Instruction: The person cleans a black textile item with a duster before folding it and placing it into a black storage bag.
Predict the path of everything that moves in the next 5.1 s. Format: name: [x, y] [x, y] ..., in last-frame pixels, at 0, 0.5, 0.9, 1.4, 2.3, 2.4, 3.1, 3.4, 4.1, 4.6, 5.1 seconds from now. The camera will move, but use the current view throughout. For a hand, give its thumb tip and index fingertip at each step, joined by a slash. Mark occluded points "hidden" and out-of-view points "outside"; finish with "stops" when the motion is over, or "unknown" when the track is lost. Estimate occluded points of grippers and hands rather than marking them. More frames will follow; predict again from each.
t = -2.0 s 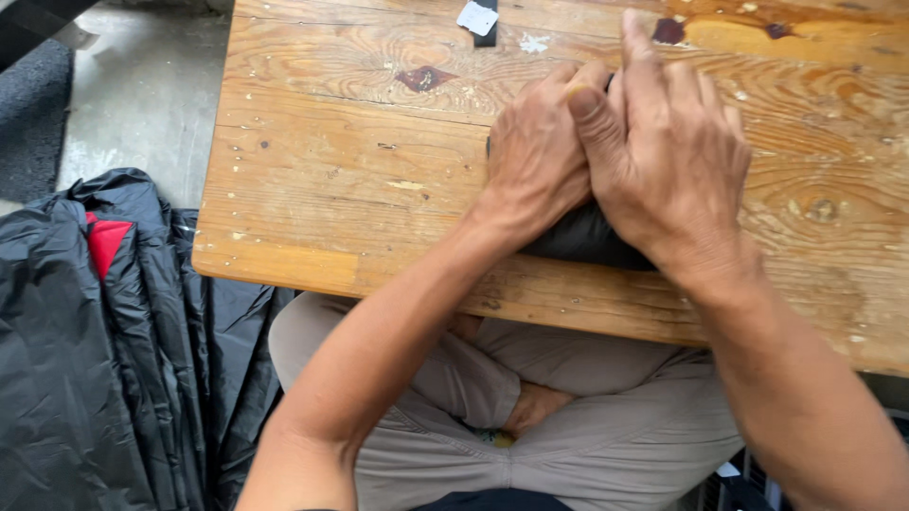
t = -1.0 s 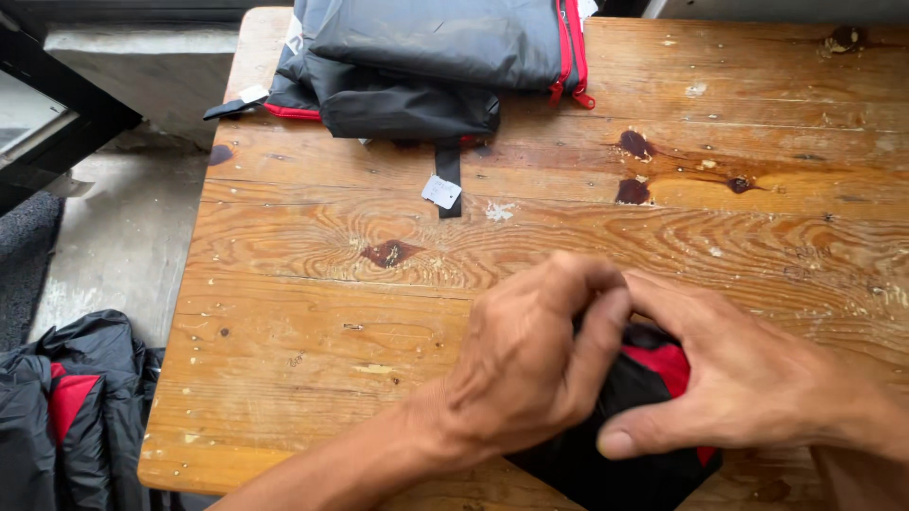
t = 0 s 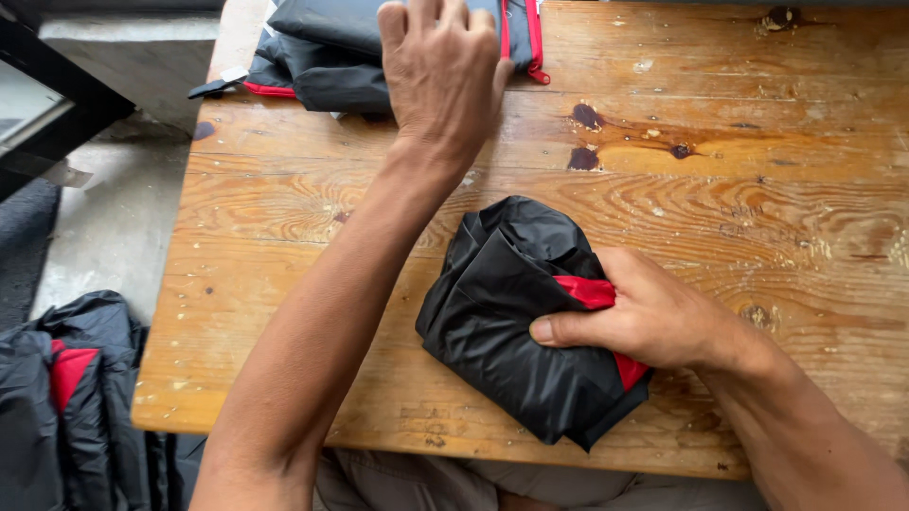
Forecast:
folded black textile with red patch: [528, 319] [528, 325] [593, 370] outside outside outside [655, 499] outside outside outside outside
black storage bag with red zipper: [398, 20] [480, 54] [372, 248] [492, 428] [540, 412] [544, 420] [690, 347] [608, 376] [600, 359] [598, 343] [559, 345]
left hand: [515, 73]/[482, 50] [432, 83]/[436, 61] [343, 308]/[377, 275] outside/[494, 494] [439, 465]/[421, 462] [445, 479]/[428, 478] [479, 502]/[457, 472] [497, 466]/[506, 461] outside outside/[490, 376] outside/[569, 412]
right hand: [541, 341]/[532, 303] [540, 352]/[530, 313] [612, 431]/[620, 342] outside outside/[611, 434] outside/[619, 435] outside/[725, 418] outside/[673, 425] outside/[716, 441] outside/[729, 469] outside

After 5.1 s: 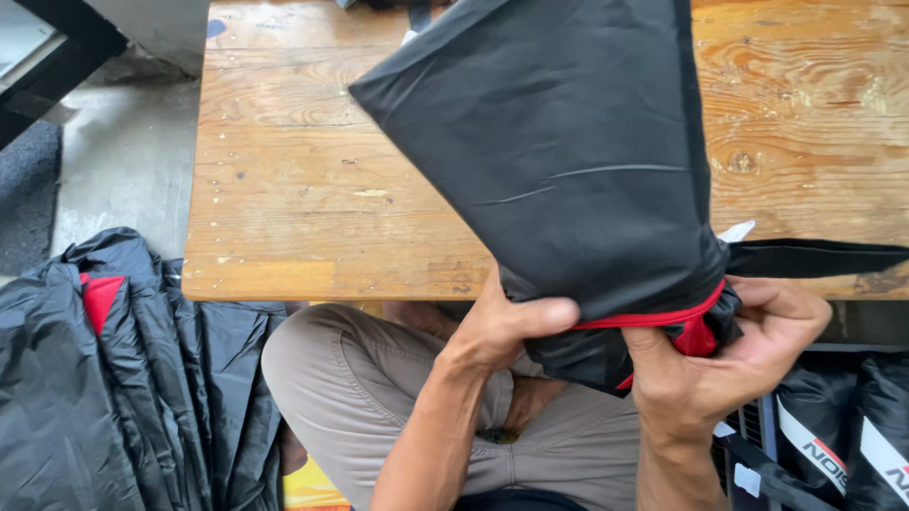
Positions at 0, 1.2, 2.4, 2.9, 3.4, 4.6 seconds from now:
folded black textile with red patch: [639, 348] [615, 314] [568, 269] [564, 259] [560, 259] [594, 254]
black storage bag with red zipper: [568, 149] [597, 131] [508, 136] [506, 132] [490, 141] [443, 316]
left hand: [571, 318]/[575, 241] [555, 277]/[566, 218] [497, 265]/[490, 262] [477, 266]/[479, 245] [484, 263]/[484, 255] [555, 295]/[502, 216]
right hand: [630, 303]/[737, 301] [569, 334]/[657, 276] [563, 288]/[555, 262] [586, 287]/[554, 258] [511, 319]/[552, 251] [572, 310]/[644, 250]

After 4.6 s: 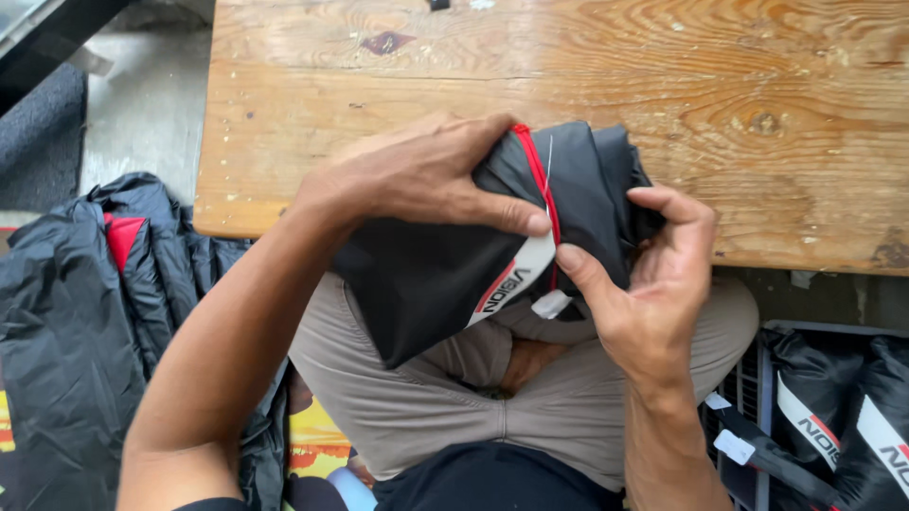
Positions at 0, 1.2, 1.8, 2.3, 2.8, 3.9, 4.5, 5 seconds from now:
folded black textile with red patch: [596, 199] [473, 361] [476, 394] [467, 385] [442, 374] hidden hidden hidden
black storage bag with red zipper: [440, 255] [489, 403] [492, 341] [459, 312] [450, 305] [572, 91] [494, 87] [490, 71]
left hand: [551, 237]/[509, 162] [438, 374]/[414, 371] [487, 401]/[485, 358] [456, 358]/[459, 364] [435, 369]/[435, 341] [484, 300]/[462, 313] [592, 82]/[604, 37] [582, 121]/[615, 72]
right hand: [569, 255]/[649, 197] [557, 376]/[576, 355] [530, 414]/[557, 357] [502, 411]/[506, 361] [459, 414]/[480, 354] [583, 291]/[580, 263] [564, 232]/[604, 167] [548, 237]/[555, 151]

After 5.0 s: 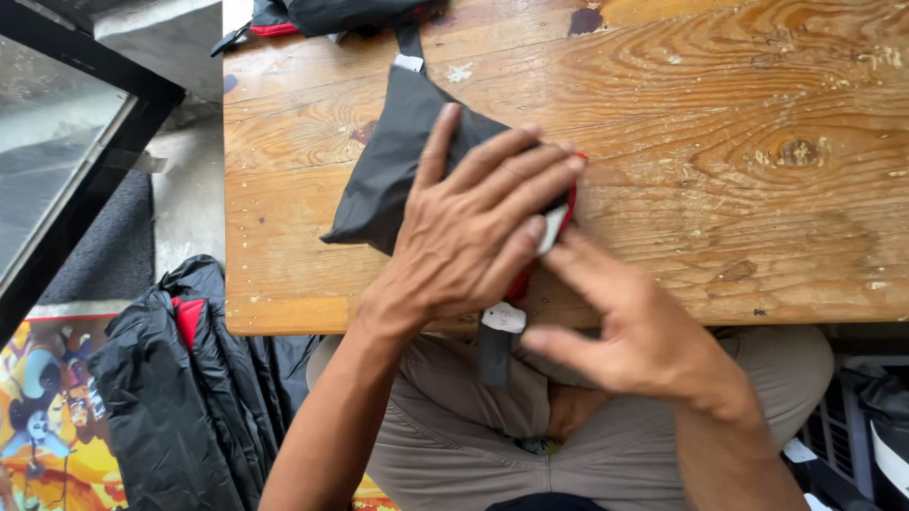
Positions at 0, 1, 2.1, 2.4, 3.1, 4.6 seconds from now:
black storage bag with red zipper: [447, 185] [468, 206] [396, 256] [397, 224] [401, 201] [518, 340]
left hand: [545, 227]/[577, 167] [408, 247]/[461, 203] [475, 184]/[413, 117] [483, 197]/[479, 145] [470, 194]/[481, 136] [567, 497]/[588, 500]
right hand: [536, 336]/[532, 244] [588, 184]/[609, 214] [503, 319]/[512, 247] [491, 363]/[494, 238] [480, 339]/[522, 258] [676, 257]/[628, 203]

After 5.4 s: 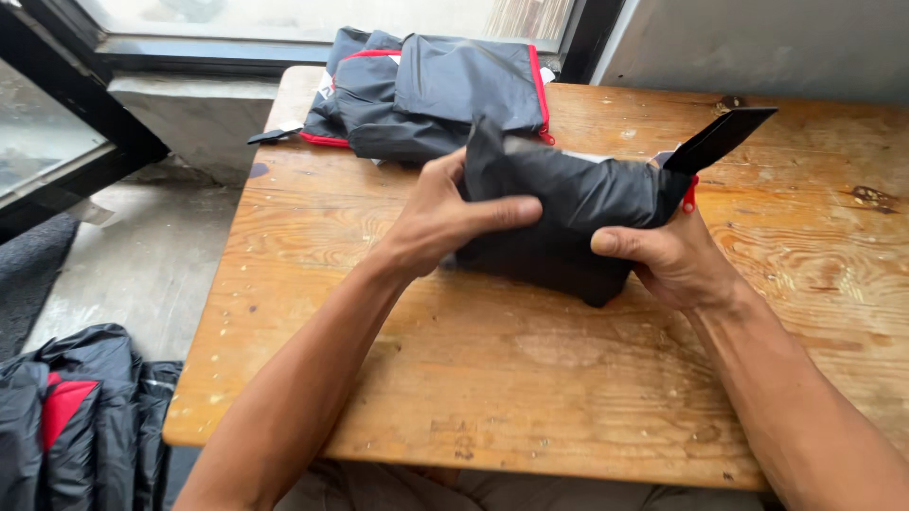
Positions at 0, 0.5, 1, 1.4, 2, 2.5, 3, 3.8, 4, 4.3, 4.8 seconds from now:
black storage bag with red zipper: [568, 213] [554, 217] [549, 206] [546, 233] [563, 247] [555, 240] [547, 233] [550, 237] [545, 245] [543, 251] [530, 237]
left hand: [552, 229]/[533, 179] [537, 218]/[529, 189] [527, 244]/[541, 213] [528, 244]/[497, 171] [540, 239]/[534, 204] [468, 178]/[482, 177] [530, 235]/[516, 209] [530, 277]/[525, 223] [495, 185]/[516, 181] [472, 171]/[494, 167] [455, 159]/[478, 157]
right hand: [575, 242]/[591, 173] [597, 209]/[586, 181] [624, 235]/[591, 216] [596, 277]/[587, 217] [659, 202]/[629, 189] [637, 218]/[610, 180] [578, 241]/[578, 212] [613, 226]/[600, 189] [637, 200]/[602, 201] [661, 177]/[621, 197] [642, 192]/[647, 204]

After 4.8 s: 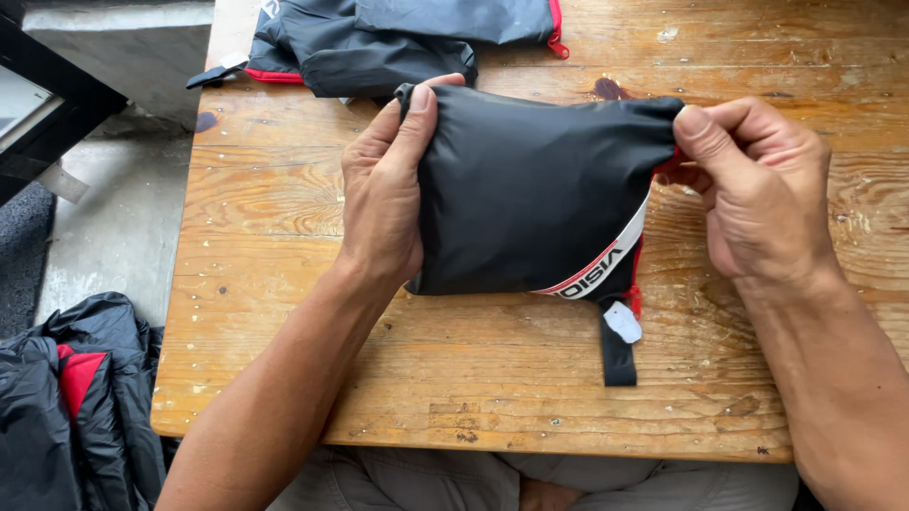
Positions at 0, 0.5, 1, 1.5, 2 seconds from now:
black storage bag with red zipper: [537, 194] [554, 205] [551, 182] [560, 184] [558, 202]
left hand: [431, 99]/[464, 91] [505, 168]/[492, 121] [528, 186]/[506, 154] [531, 231]/[511, 150] [515, 167]/[510, 158]
right hand: [688, 124]/[692, 140] [612, 206]/[598, 179] [588, 250]/[592, 147] [594, 230]/[583, 163] [640, 154]/[618, 151]

